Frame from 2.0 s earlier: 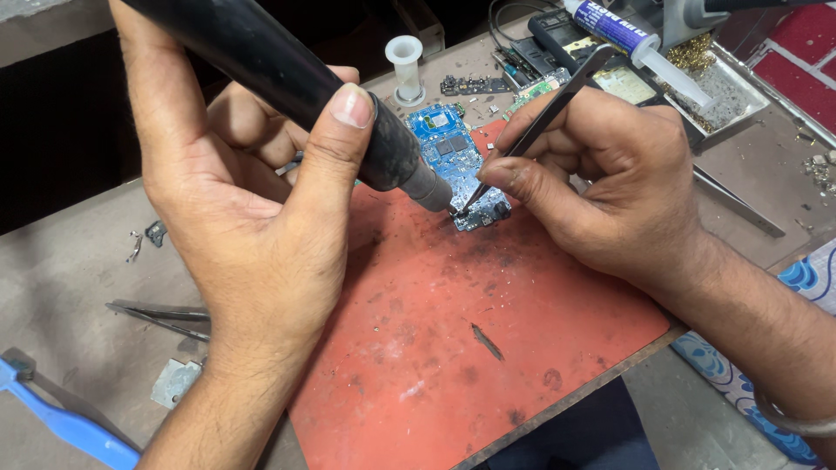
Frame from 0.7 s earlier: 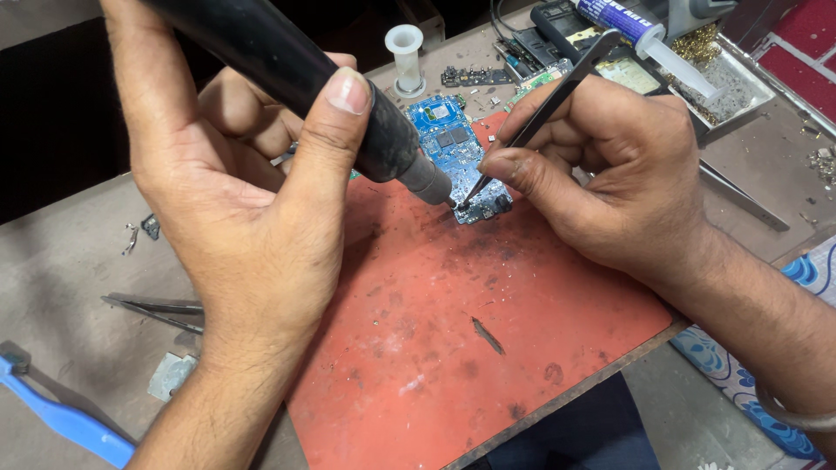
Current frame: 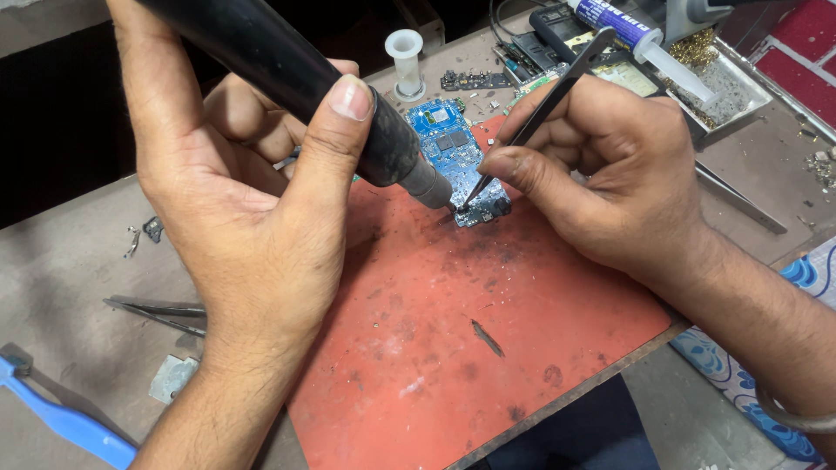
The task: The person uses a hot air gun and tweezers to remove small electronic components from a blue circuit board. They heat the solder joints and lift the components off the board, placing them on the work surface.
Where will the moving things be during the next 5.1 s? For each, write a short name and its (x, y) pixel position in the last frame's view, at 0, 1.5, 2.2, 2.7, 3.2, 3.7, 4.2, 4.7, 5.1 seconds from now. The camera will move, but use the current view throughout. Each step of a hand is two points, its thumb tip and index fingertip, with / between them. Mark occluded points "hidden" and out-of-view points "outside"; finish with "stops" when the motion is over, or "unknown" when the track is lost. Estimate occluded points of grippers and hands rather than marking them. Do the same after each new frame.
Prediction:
right hand: (500, 158)/(501, 136) (498, 140)/(504, 135) stops

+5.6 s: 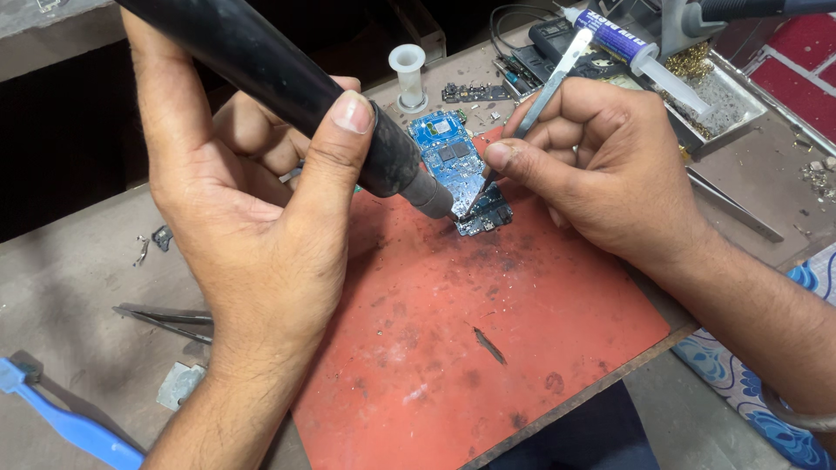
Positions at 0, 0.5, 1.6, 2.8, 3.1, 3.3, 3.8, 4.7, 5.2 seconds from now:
black hot air gun: (291, 94) (290, 97) (291, 97) (287, 94) (281, 88) (276, 83) (240, 69) (224, 69) (227, 69)
metal tweezers: (530, 117) (530, 118) (529, 119) (530, 120) (531, 120) (532, 120) (534, 120) (533, 121) (585, 78)
left hand: (350, 114)/(150, 2) (352, 105)/outside (353, 111)/outside (347, 106)/outside (343, 104)/outside (333, 103)/outside (309, 98)/(64, 31) (300, 87)/(43, 41) (304, 89)/(55, 39)
right hand: (499, 153)/(502, 144) (497, 151)/(502, 145) (498, 154)/(504, 147) (498, 153)/(507, 148) (500, 154)/(509, 149) (500, 154)/(510, 148) (504, 152)/(512, 146) (505, 151)/(515, 146) (540, 103)/(551, 90)

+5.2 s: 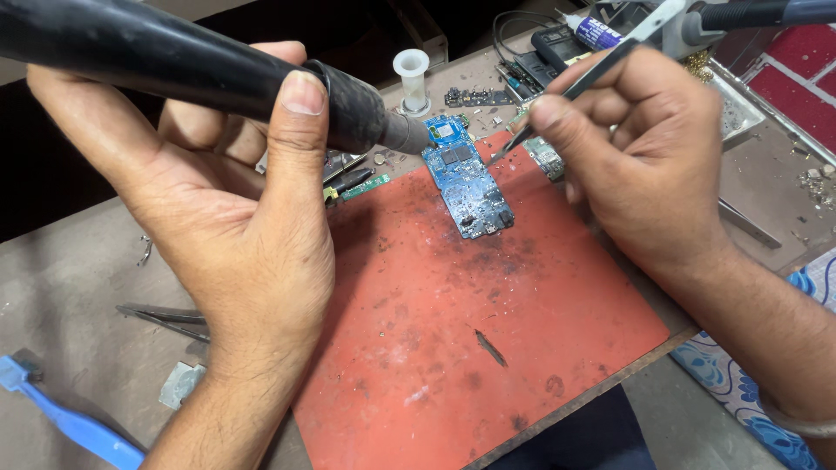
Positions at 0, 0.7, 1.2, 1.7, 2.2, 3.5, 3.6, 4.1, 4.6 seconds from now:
black hot air gun: (225, 73) (233, 75) (236, 81) stops
metal tweezers: (585, 81) (603, 67) (604, 73) (596, 76) (596, 76) (591, 81) (592, 81) (578, 97) (575, 103)
left hand: (303, 93)/(53, 44) (318, 114)/(103, 52) (323, 118)/(119, 43) (323, 111)/(119, 36) (321, 98)/(120, 27) (316, 111)/(142, 25) (316, 117)/(146, 45) (317, 103)/(140, 32) (315, 108)/(136, 44)
right hand: (540, 107)/(551, 93) (567, 77)/(581, 57) (566, 89)/(580, 64) (561, 93)/(577, 73) (554, 92)/(569, 68) (548, 111)/(565, 92) (552, 116)/(568, 96) (546, 111)/(564, 93) (539, 124)/(548, 116)

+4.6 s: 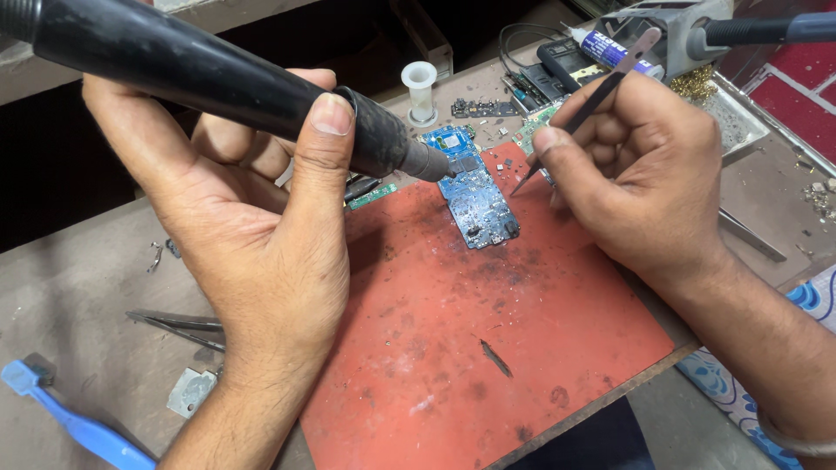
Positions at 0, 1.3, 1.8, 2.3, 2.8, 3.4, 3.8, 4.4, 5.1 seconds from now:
black hot air gun: (251, 93) (241, 83) (225, 82) (217, 82) (212, 80) (214, 82) (214, 85) (183, 71) (187, 73)
metal tweezers: (584, 112) (574, 73) (462, 95) (461, 99) (457, 143) (456, 160) (463, 159) (534, 166) (517, 198)
blue circuit board: (472, 188) (472, 188) (472, 188) (472, 188) (472, 190) (467, 189) (462, 183) (471, 179) (438, 213)
left hand: (330, 117)/(157, 54) (323, 115)/(110, 45) (314, 99)/(94, 37) (305, 99)/(85, 17) (296, 89)/(84, 17) (292, 95)/(100, 16) (286, 97)/(93, 12) (247, 90)/(31, 9) (263, 95)/(53, 10)
right hand: (547, 133)/(557, 125) (552, 92)/(554, 66) (474, 112)/(442, 96) (483, 125)/(421, 116) (501, 139)/(410, 155) (492, 129)/(413, 154) (494, 131)/(416, 144) (560, 170)/(490, 127) (516, 222)/(464, 156)

